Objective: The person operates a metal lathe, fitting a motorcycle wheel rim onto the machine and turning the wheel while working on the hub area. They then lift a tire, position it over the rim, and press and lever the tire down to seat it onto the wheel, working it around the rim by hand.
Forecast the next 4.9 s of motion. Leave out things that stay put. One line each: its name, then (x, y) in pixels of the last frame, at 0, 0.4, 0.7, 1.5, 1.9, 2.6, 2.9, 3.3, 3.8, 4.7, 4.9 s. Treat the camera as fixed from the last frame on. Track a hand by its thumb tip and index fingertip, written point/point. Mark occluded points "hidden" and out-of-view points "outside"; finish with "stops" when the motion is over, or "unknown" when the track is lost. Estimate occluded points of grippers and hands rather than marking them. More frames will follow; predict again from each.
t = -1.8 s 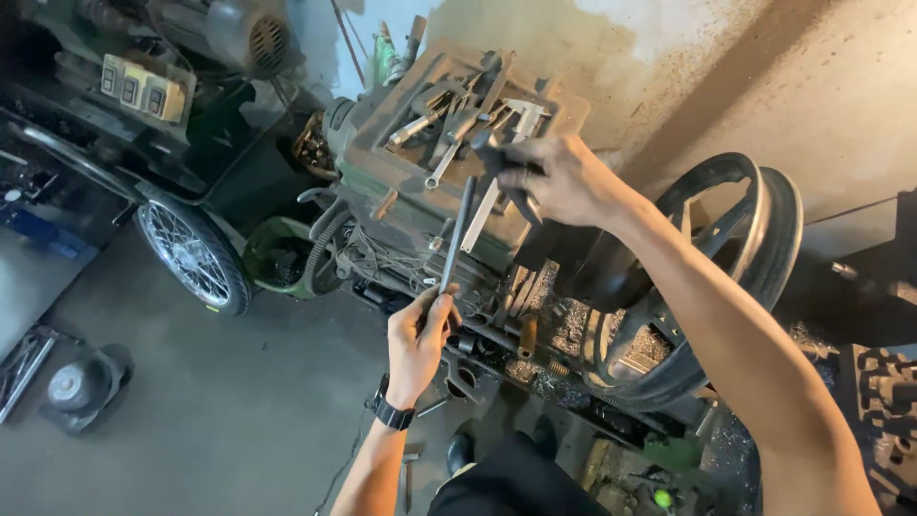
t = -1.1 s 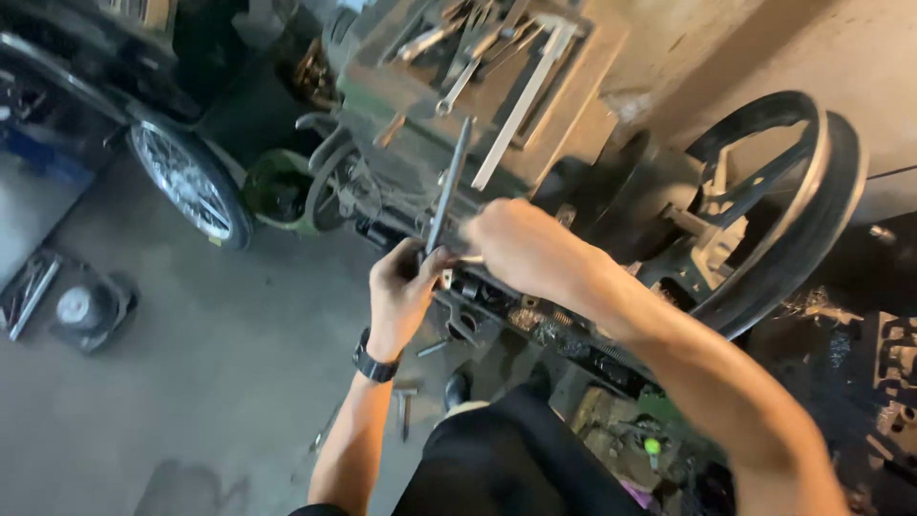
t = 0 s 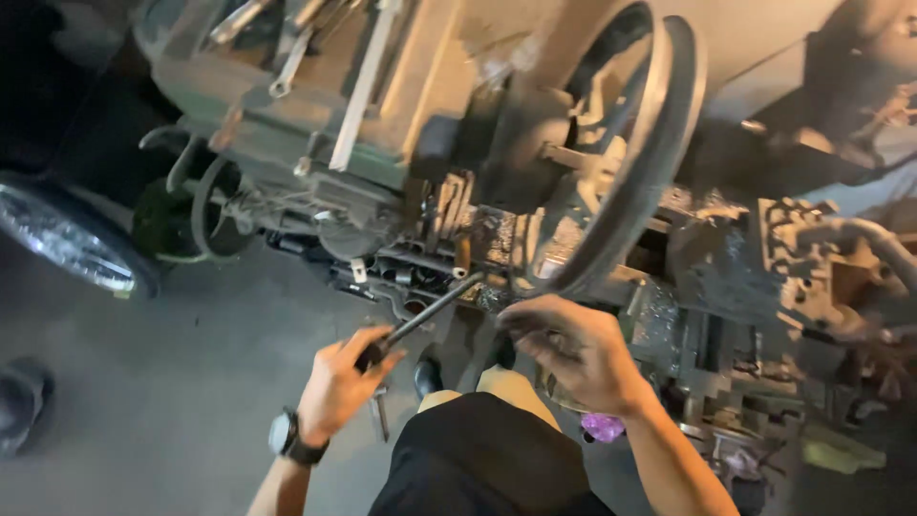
long steel handle bar: (427, 314) (520, 162) (542, 141) (542, 98) (535, 120) (517, 71) (528, 85) (547, 104) (573, 61) (536, 128) (572, 113)
dark steel chuck key shaft: hidden hidden hidden hidden hidden (558, 82) (562, 93) (565, 97) (568, 102) (570, 96) (579, 77)
grey five-spoke alloy wheel rim: (613, 158) (616, 162) (626, 158) (615, 165) (615, 165) (615, 165) (625, 156) (601, 163) (617, 172) (632, 139) (648, 181)
left hand: (397, 352)/(386, 331) (478, 226)/(467, 204) (468, 204)/(472, 169) (530, 126)/(531, 107) (527, 186)/(515, 169) (450, 68)/(428, 59) (475, 96)/(424, 110) (519, 152)/(496, 164) (557, 99)/(519, 119) (488, 192)/(471, 168) (574, 184)/(549, 185)
right hand: (524, 340)/(509, 315) (629, 120)/(684, 95) (602, 201)/(691, 159) (568, 82)/(554, 75) (570, 79)/(539, 71) (589, 85)/(607, 31) (648, 115)/(637, 127) (621, 86)/(611, 83) (635, 109)/(631, 97) (666, 118)/(653, 117) (726, 145)/(710, 142)

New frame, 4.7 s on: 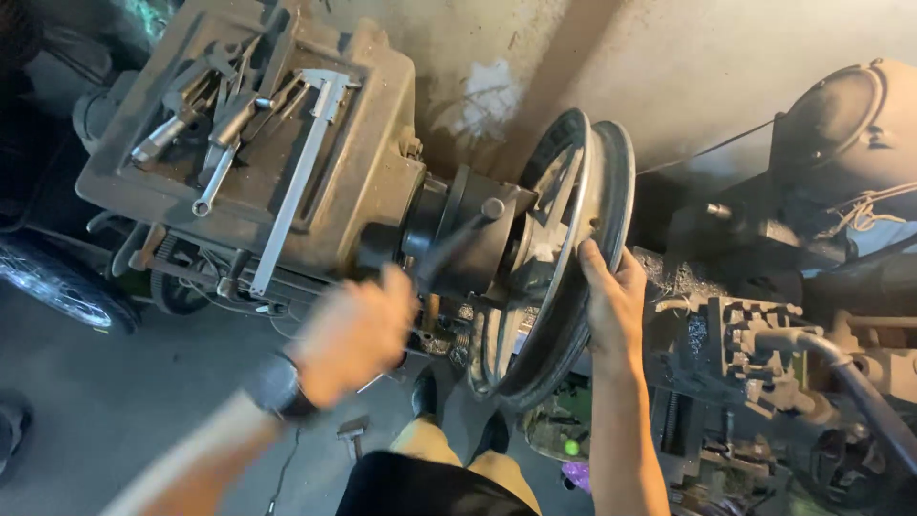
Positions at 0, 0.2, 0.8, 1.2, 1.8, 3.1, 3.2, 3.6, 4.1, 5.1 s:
long steel handle bar: (456, 244) (481, 244) (495, 226) hidden hidden hidden hidden hidden hidden hidden
grey five-spoke alloy wheel rim: (556, 258) (576, 297) outside outside (455, 467) (294, 354) (297, 351) (320, 328) (306, 323) (312, 328)
left hand: (406, 307)/(391, 279) (485, 315)/(463, 311) (453, 489)/(454, 473) outside outside (296, 392)/(309, 385) (298, 381)/(307, 374) (316, 332)/(317, 332) (279, 365)/(288, 359) outside
right hand: (589, 242)/(578, 235) (651, 271)/(639, 263) outside outside (501, 495)/(488, 502) (296, 377)/(309, 374) (298, 367)/(316, 366) (311, 378)/(317, 365) (312, 394)/(314, 392) outside

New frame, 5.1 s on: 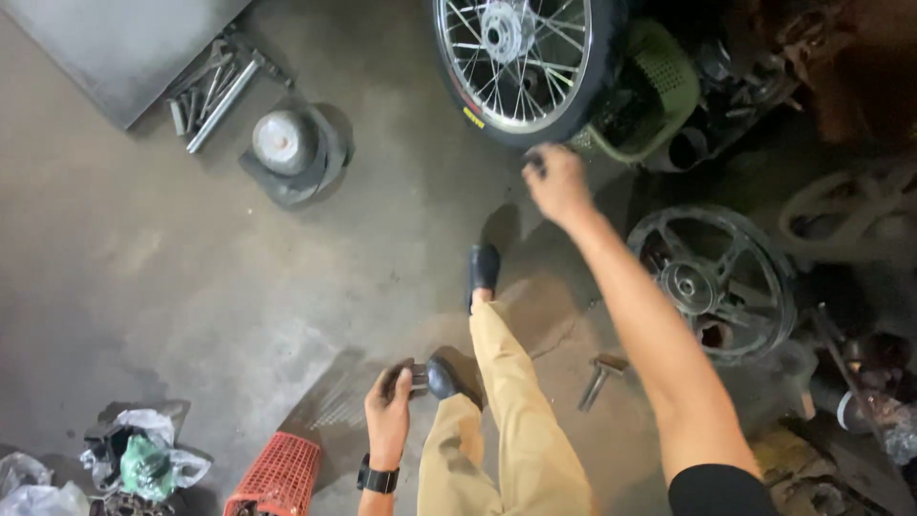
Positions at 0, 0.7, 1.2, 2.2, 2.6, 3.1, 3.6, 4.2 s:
wire-spoked wheel with black tire: (523, 36) (518, 26) (501, 33) (373, 142) (394, 172) (386, 196) (391, 232) (394, 227)
left hand: (405, 371)/(410, 362) (418, 246)/(422, 249) (453, 219)/(458, 222) (330, 143)/(281, 111) (368, 224)/(341, 195) (355, 269)/(343, 253) (360, 303)/(358, 302) (372, 301)/(369, 287)
right hand: (526, 169)/(530, 155) (587, 38)/outside (524, 47)/(579, 28) (400, 285)/(419, 269) (426, 292)/(437, 288) (340, 251)/(362, 228) (353, 285)/(368, 274) (324, 283)/(365, 258)

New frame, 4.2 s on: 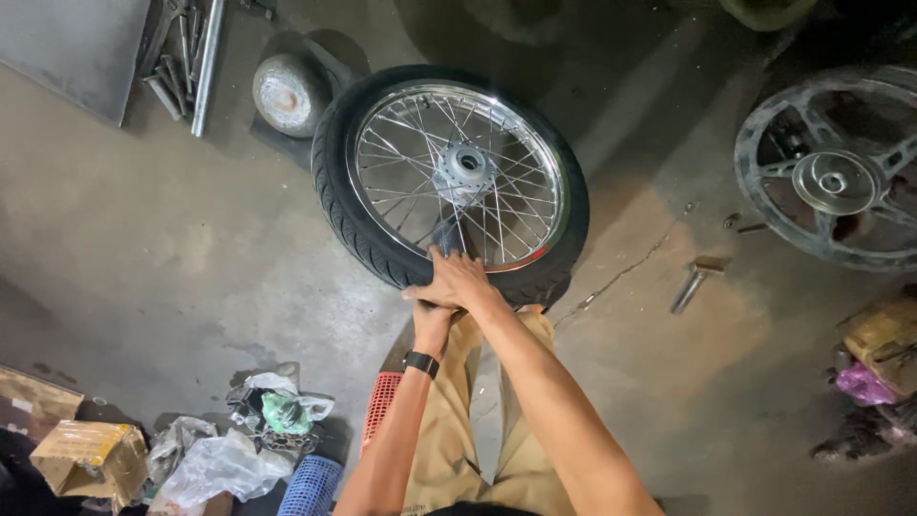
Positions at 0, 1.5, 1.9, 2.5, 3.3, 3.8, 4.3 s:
wire-spoked wheel with black tire: (453, 183) outside outside outside outside outside outside
left hand: (458, 297)/(449, 278) outside outside outside outside outside outside

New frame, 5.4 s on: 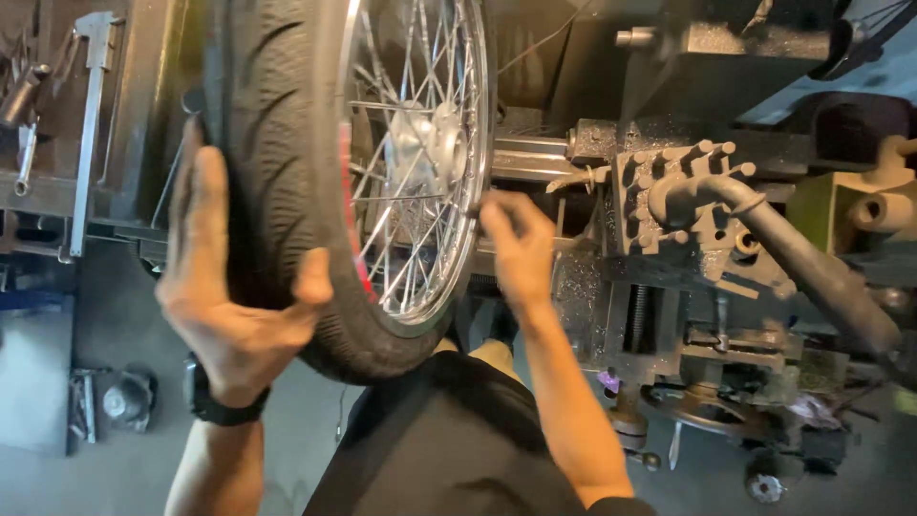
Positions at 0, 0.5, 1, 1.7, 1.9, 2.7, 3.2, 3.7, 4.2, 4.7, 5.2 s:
wire-spoked wheel with black tire: (365, 151) (355, 150) (356, 154) (468, 128) (495, 135) (516, 159) (502, 155) (519, 159) (529, 161) (514, 161) (500, 160)
left hand: (318, 249)/(208, 160) (292, 252)/(174, 173) (282, 238)/(161, 157) (377, 284)/(270, 186) (415, 333)/(307, 205) (397, 332)/(399, 314) (411, 330)/(412, 316) stops
right hand: (487, 211)/(480, 202) (451, 286)/(463, 269) (456, 285)/(463, 270) (610, 166)/(609, 148) outside (457, 10)/outside (419, 2)/outside (492, 2)/outside outside (471, 1)/outside outside

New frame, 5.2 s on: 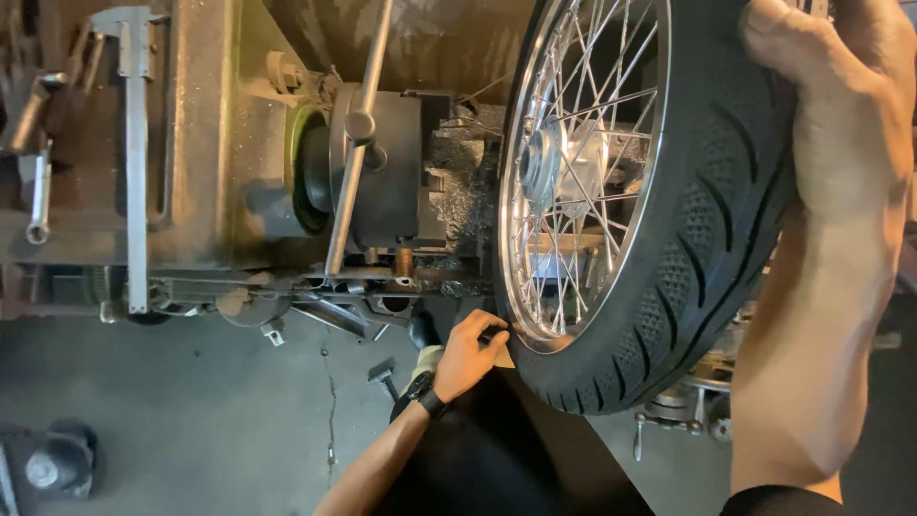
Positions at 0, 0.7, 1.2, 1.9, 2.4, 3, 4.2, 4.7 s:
long steel handle bar: (358, 133) (360, 134) (340, 122) (342, 140) (355, 130) (370, 119) (323, 135) (337, 123)
wire-spoked wheel with black tire: (630, 169) (637, 156) (670, 180) (681, 182) (686, 173) stops
left hand: (506, 335)/(504, 325) (365, 233)/(347, 205) (277, 210)/(289, 208) (280, 236)/(285, 222) (444, 78)/(433, 68) (393, 164)/(354, 118) (395, 151)/(394, 140) (395, 155)/(382, 128)
right hand: (764, 28)/outside (844, 17)/outside outside outside (604, 347)/(607, 251) (366, 62)/(369, 37) (372, 219)/(357, 134) (460, 271)/(402, 141)

